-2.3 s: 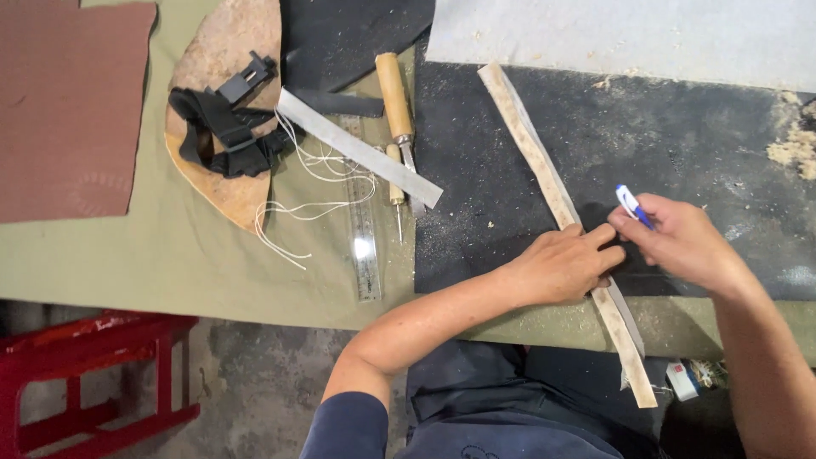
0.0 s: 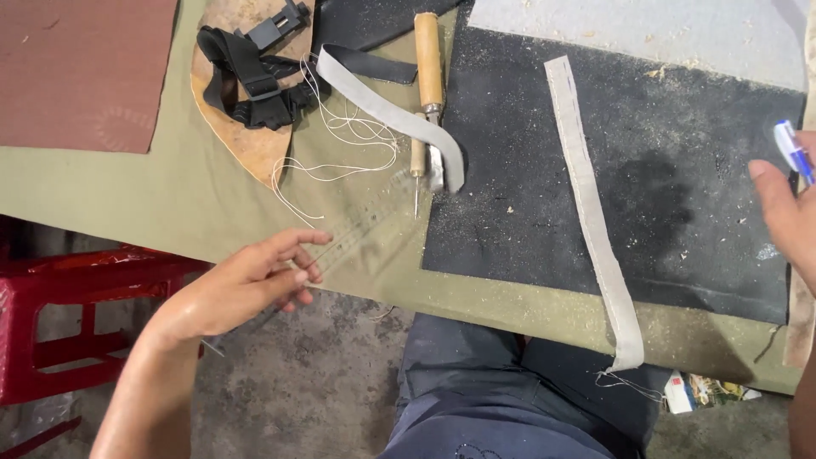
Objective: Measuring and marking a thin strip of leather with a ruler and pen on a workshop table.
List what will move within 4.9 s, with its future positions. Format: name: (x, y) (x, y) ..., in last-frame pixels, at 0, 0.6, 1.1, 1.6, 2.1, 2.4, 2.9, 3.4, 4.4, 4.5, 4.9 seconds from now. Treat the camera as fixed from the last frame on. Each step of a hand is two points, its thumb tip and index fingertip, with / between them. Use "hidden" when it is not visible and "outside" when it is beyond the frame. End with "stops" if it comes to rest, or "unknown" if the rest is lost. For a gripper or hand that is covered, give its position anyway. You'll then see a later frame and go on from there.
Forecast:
blue and white ballpoint pen: (796, 156) (707, 220) (757, 235) (781, 260) (685, 242) (710, 243) (657, 257) (629, 260) (653, 307) (693, 301) (726, 219)
clear plastic ruler: (312, 265) (498, 226) (532, 215) (516, 209) (494, 224) (502, 221) (491, 224) (496, 187) (475, 217) (473, 218) (474, 227)
tan mottled leather strip: (807, 204) (806, 183) stops
grey strip with pen marks: (588, 210) (588, 210) (588, 210) (588, 210) (588, 210) (588, 210) (588, 210) (591, 209) (586, 235) (585, 225) (585, 225)
left hand: (301, 271)/(332, 241) (412, 235)/(449, 223) (446, 224)/(472, 205) (426, 164)/(499, 181) (556, 252)/(569, 204) (566, 248)/(579, 198) (565, 241)/(580, 191) (560, 201)/(565, 146) (543, 212)/(546, 189) stops
right hand: (758, 162)/(786, 134) (667, 225)/(644, 222) (708, 238)/(679, 228) (733, 263)/(699, 246) (649, 245)/(618, 238) (667, 247)/(645, 238) (629, 251)/(638, 253) (599, 275)/(625, 247) (620, 312)/(630, 309) (652, 289)/(652, 277) (758, 185)/(662, 207)

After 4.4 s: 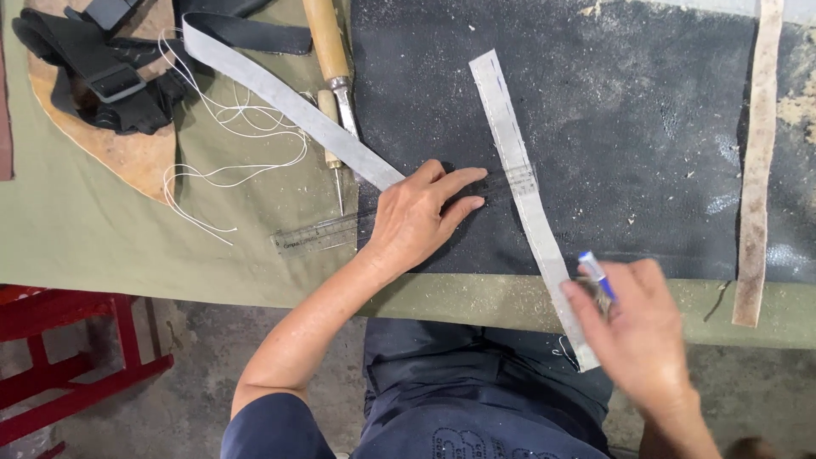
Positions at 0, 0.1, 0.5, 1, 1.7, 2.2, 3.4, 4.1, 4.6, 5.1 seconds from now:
blue and white ballpoint pen: (602, 283) (640, 277) (669, 191) (652, 183) (653, 185) (630, 201) (607, 202) stops
right hand: (569, 293)/(579, 286) (599, 268)/(599, 254) (701, 154)/(603, 178) (606, 165)/(592, 177) (586, 172)/(591, 181) (565, 179)/(575, 186) (551, 179)/(556, 184) stops

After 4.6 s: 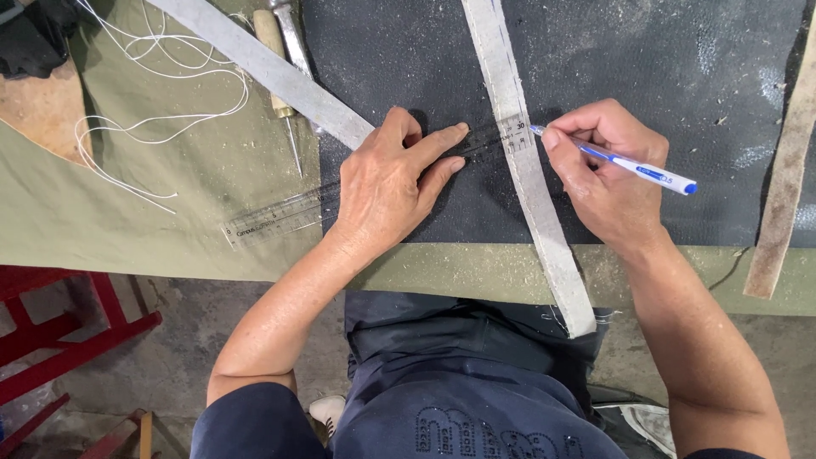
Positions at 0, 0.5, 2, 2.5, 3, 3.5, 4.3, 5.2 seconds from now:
blue and white ballpoint pen: (613, 158) (614, 157) (632, 157) (622, 154) (619, 147) (619, 151) (612, 144) (615, 145)
clear plastic ruler: (379, 184) (378, 184) (408, 87) (400, 58) (405, 53) (407, 50) stops
left hand: (457, 154)/(459, 125) (457, 153)/(460, 127) (478, 67)/outside (479, 13)/outside (479, 16)/outside (475, 13)/outside (479, 14)/outside (480, 10)/outside
right hand: (549, 128)/(554, 135) (551, 129)/(556, 140) (597, 109)/(575, 105) (590, 109)/(571, 111) (588, 101)/(566, 106) (585, 106)/(569, 112) (579, 104)/(565, 103) (578, 105)/(567, 101)

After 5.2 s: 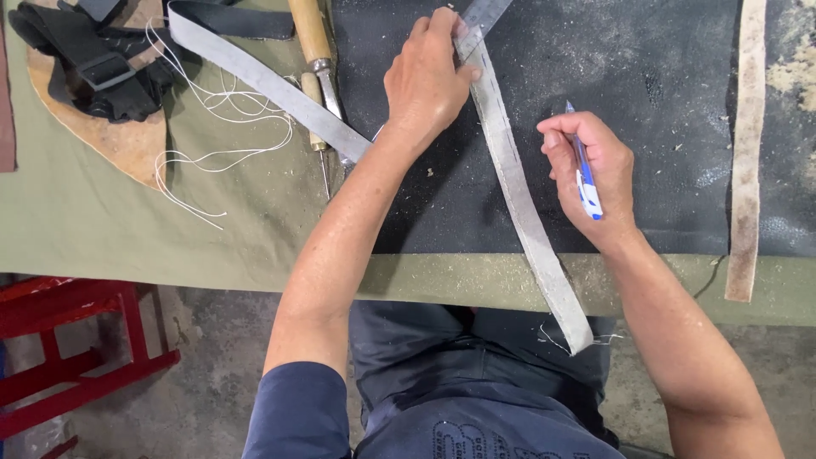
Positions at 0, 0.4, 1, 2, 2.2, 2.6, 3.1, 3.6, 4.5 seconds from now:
blue and white ballpoint pen: (583, 163) (584, 162) (596, 161) (616, 164) (613, 164) (610, 164) (602, 176) (590, 181) (588, 194)
clear plastic ruler: (420, 101) (427, 101) (426, 128) (395, 217) stops
left hand: (472, 70)/(455, 44) (471, 70)/(457, 27) (500, 89)/(477, 66) (469, 194)/(469, 175) (467, 195)/(468, 177) stops
right hand: (549, 133)/(541, 132) (550, 134)/(541, 130) (563, 130)/(555, 122) (562, 142)/(564, 144) (557, 143)/(561, 147) (557, 143)/(560, 149) (549, 160)/(550, 161) (539, 160)/(537, 166) (541, 173)/(539, 184)

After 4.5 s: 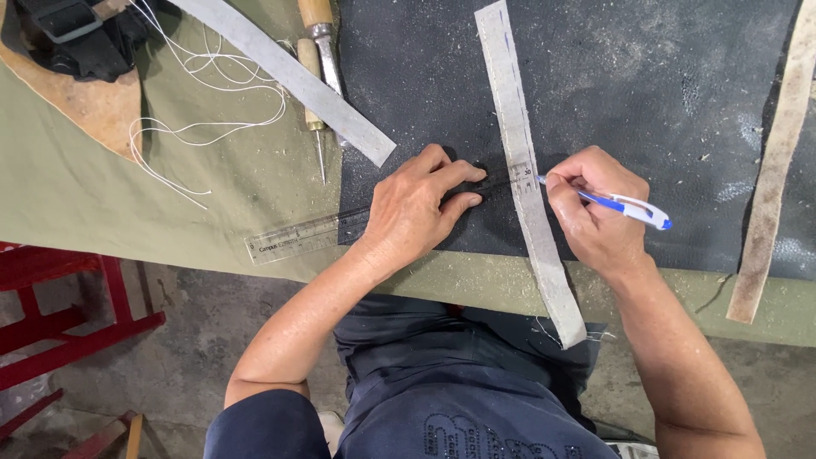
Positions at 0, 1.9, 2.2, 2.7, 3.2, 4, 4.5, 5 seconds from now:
blue and white ballpoint pen: (606, 203) (585, 251) (724, 162) (652, 147) (651, 146) (648, 146) (619, 153) (609, 156)
clear plastic ruler: (393, 214) hidden (416, 138) (394, 163) stops
grey strip with pen marks: (523, 175) (530, 135) stops
right hand: (557, 174)/(554, 186) (546, 232)/(560, 208) (696, 108)/(641, 100) (594, 113)/(598, 127) (591, 113)/(597, 128) (590, 117)/(596, 127) (565, 123)/(571, 128) (560, 122)/(561, 125)

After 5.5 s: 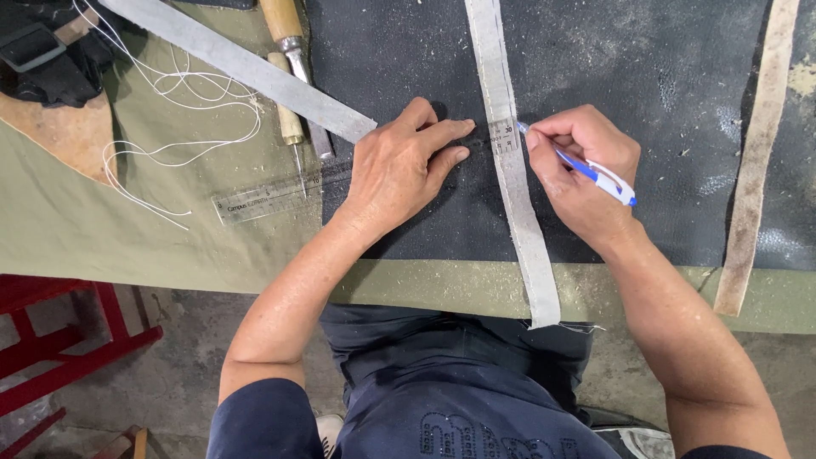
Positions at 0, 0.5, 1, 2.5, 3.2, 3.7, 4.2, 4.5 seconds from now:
blue and white ballpoint pen: (579, 164) (579, 181) (572, 180) (586, 166) (620, 156) (617, 152) stops
clear plastic ruler: (365, 172) (366, 172) (368, 174) (385, 46) (377, 160) (371, 164) stops
left hand: (459, 147)/(467, 128) (458, 146)/(467, 128) (459, 147)/(467, 129) outside (465, 136)/(471, 116) (461, 135)/(466, 124) stops
right hand: (535, 125)/(534, 133) (534, 140)/(533, 155) (531, 139)/(532, 155) (554, 132)/(547, 117) (576, 117)/(586, 118) (570, 115)/(579, 124) stops

